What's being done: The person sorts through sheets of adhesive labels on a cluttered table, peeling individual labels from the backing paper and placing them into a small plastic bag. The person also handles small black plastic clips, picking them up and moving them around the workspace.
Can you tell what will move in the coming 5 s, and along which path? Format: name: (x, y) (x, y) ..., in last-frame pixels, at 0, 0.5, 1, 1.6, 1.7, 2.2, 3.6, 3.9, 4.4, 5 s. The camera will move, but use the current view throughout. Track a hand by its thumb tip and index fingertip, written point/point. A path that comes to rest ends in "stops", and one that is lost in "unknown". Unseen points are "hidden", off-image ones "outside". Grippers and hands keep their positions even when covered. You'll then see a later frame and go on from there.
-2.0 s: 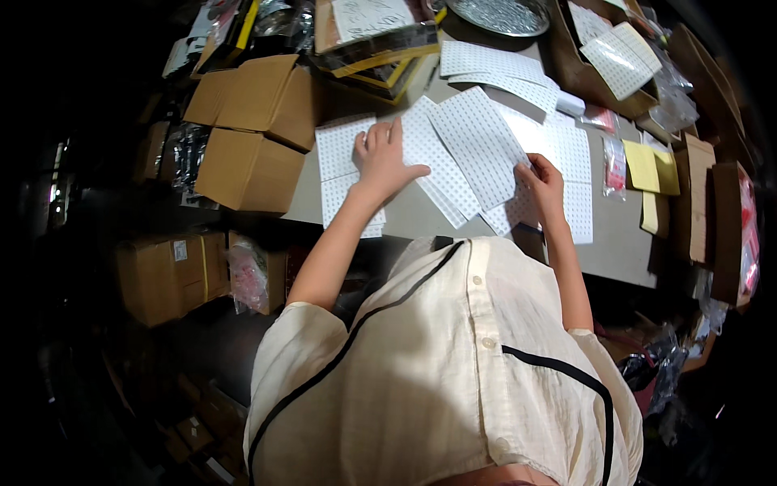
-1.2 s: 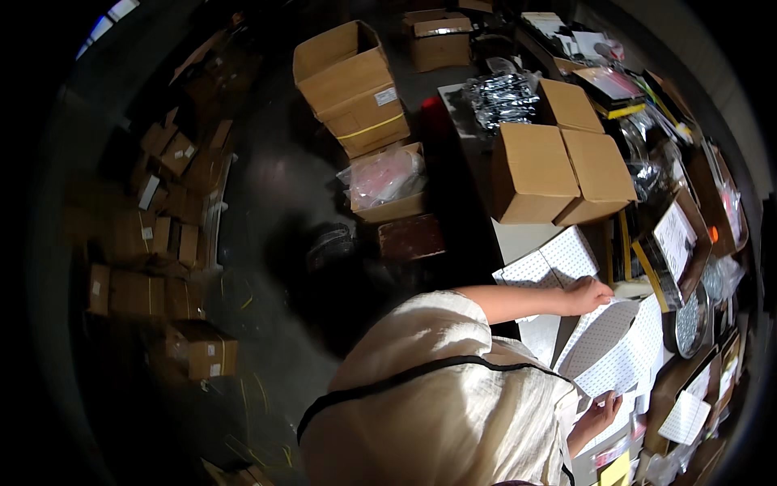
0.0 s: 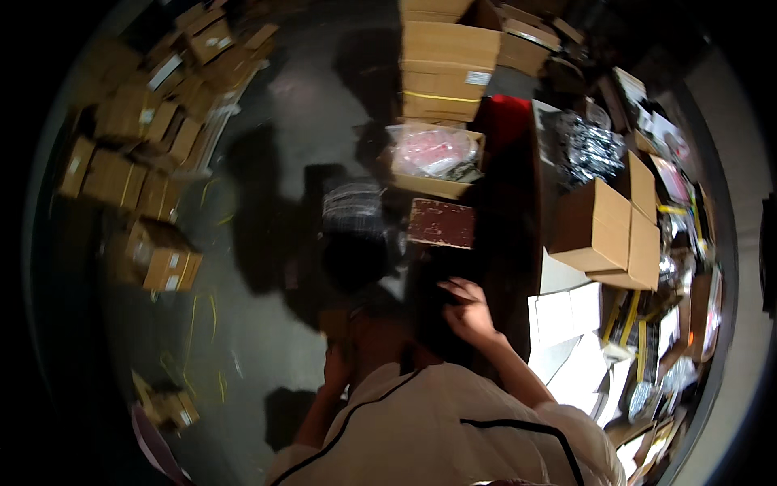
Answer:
small black plastic clip: hidden hidden hidden hidden hidden (466, 58) (479, 93) (505, 83) (567, 121) (568, 154)
left hand: (353, 352)/(342, 343) (254, 304)/(241, 287) (254, 255)/(253, 245) (245, 143)/(244, 144) (246, 132)/(245, 134) (324, 43)/(324, 46) (432, 42)/(444, 46) (429, 48)/(438, 51) (444, 54)/(446, 56) (469, 54)/(471, 56)
right hand: (447, 307)/(449, 308) (359, 257)/(369, 246) (340, 228)/(347, 229) (336, 120)/(341, 124) (344, 119)/(349, 123) (379, 94)/(382, 100) (465, 104)/(465, 108) (492, 95)/(496, 100) (547, 137)/(550, 148) (551, 170)/(549, 177)

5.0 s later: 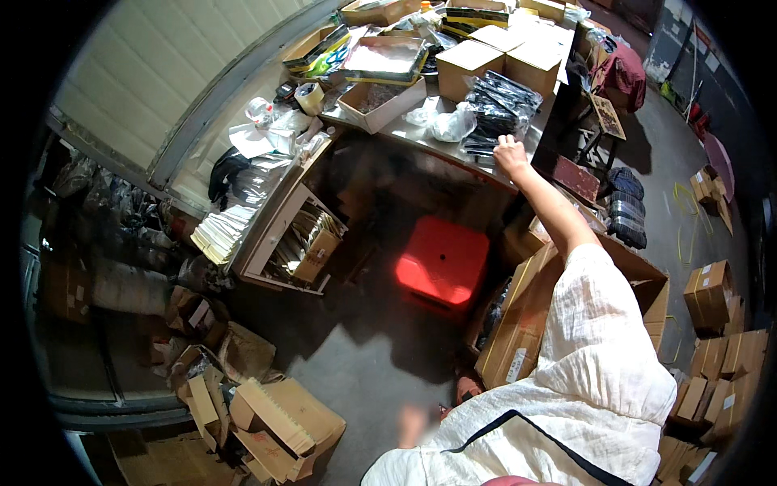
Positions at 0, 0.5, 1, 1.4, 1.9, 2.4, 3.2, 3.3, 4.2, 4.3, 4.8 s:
full white label sheet: hidden hidden hidden hidden hidden hidden (597, 37) (597, 37) (519, 62) (519, 59) (509, 24)
small black plastic clip: (481, 147) (482, 159) (521, 196) hidden hidden hidden hidden hidden hidden hidden hidden
left hand: (421, 408)/(415, 407) (405, 436)/(396, 433) (449, 388)/(457, 381) (620, 390)/(632, 380) (709, 297)/(713, 292) (704, 189)/(705, 188) (647, 102)/(636, 99) (642, 99)/(631, 97) (552, 73)/(537, 62) (551, 72)/(537, 63) (525, 66)/(508, 60)
right hand: (500, 152)/(503, 151) (501, 178)/(503, 167) (655, 464)/(662, 453) unknown

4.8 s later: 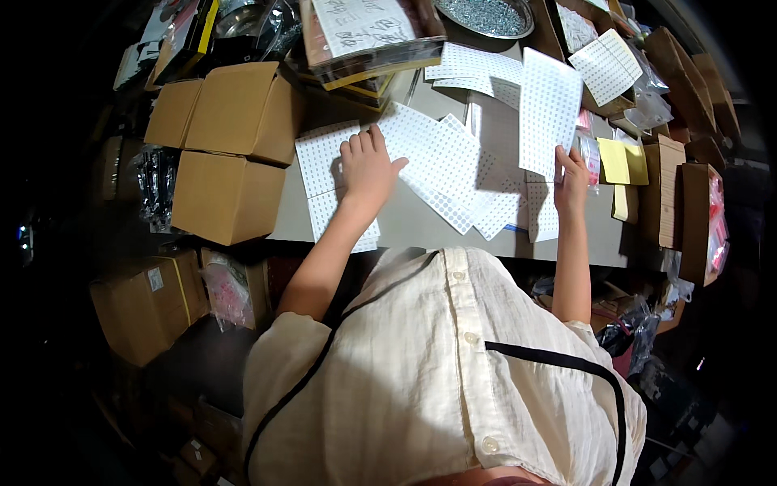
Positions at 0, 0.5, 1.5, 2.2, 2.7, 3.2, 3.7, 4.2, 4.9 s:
full white label sheet: (549, 112) (515, 136) (383, 181) (310, 161) (344, 178) (343, 187) stops
full white label sheet: (425, 148) (416, 152) (376, 237) hidden hidden hidden hidden hidden hidden
empty label backing sheet: (444, 202) (444, 202) (444, 202) (444, 202) (444, 202) (440, 173) (428, 150) (429, 158) (428, 157)
half-used white label sheet: (495, 202) (495, 202) (495, 202) (495, 202) (495, 202) (495, 202) (495, 202) (472, 207) (469, 205)
left hand: (400, 164)/(374, 129) (388, 148)/(365, 132) (313, 169)/(339, 160) (293, 190)/(294, 180) (316, 178)/(307, 168) (407, 186)/(403, 164) (424, 188)/(422, 159) (437, 200)/(430, 169) (437, 200)/(431, 168)
right hand: (558, 148)/(555, 142) (548, 159)/(540, 151) (429, 186)/(427, 190) (504, 239)/(486, 219) unknown

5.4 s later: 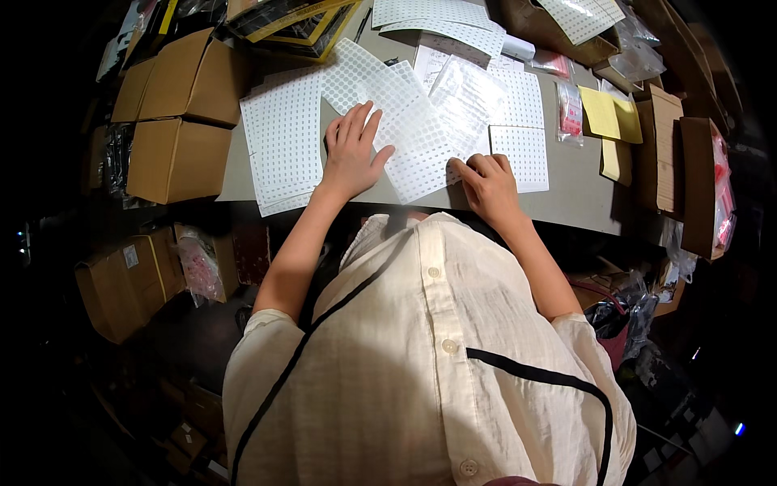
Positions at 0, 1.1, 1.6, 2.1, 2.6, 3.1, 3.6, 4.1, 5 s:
left hand: (389, 149)/(378, 113) (355, 135)/(361, 109) stops
right hand: (469, 179)/(457, 166) (455, 169)/(447, 149) (452, 163)/(449, 151) (453, 162)/(450, 150) (453, 161)/(450, 149) (451, 161)/(449, 151) (452, 160)/(449, 150) (451, 161)/(449, 148) (440, 148)/(448, 148)

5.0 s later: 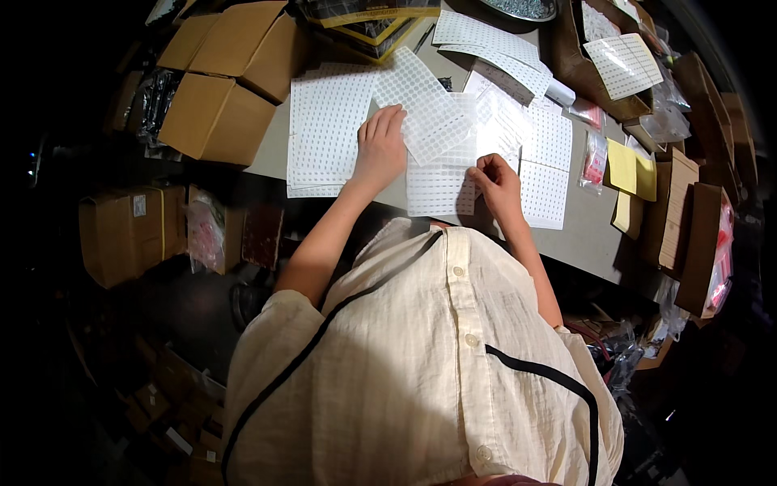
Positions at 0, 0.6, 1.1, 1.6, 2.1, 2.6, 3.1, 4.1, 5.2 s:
empty label backing sheet: (420, 104) (459, 68) stops
half-used white label sheet: (442, 164) (509, 164) (493, 146) (490, 139) (515, 133) (516, 131) (460, 107) (471, 109) (486, 123)
left hand: (398, 137)/(403, 113) (438, 145)/(456, 152) (453, 142)/(467, 131) (471, 135)/(483, 124) (460, 120)/(474, 133) (464, 150)/(464, 148) (489, 145)/(490, 146) (498, 137)/(494, 149) (502, 144)/(497, 154)
right hand: (471, 170)/(478, 172) (554, 166)/(557, 166) (537, 164)/(542, 155) (521, 161)/(528, 149) (541, 153)/(552, 135) (541, 151)/(561, 134) (504, 160)/(513, 148) (505, 167)/(514, 158) (514, 179)/(523, 177)

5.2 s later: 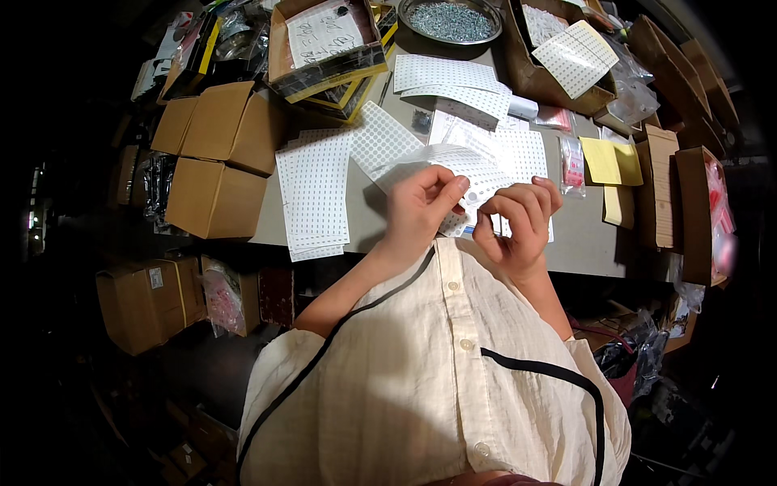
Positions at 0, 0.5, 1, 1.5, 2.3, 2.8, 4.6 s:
half-used white label sheet: (447, 166) (438, 168) (439, 171) (445, 166) (444, 166) (466, 185) (502, 185)
left hand: (464, 183)/(464, 193) (461, 183)/(460, 192) (459, 181)/(459, 187) (465, 188)/(463, 191) (466, 187)/(467, 192) (457, 191)/(459, 193) (486, 236)/(485, 221)
right hand: (484, 212)/(490, 209) (486, 206)/(493, 203) (489, 216)/(493, 208) (483, 204)/(488, 198) (477, 203)/(490, 197) (523, 173)/(506, 176) (529, 163)/(528, 166)

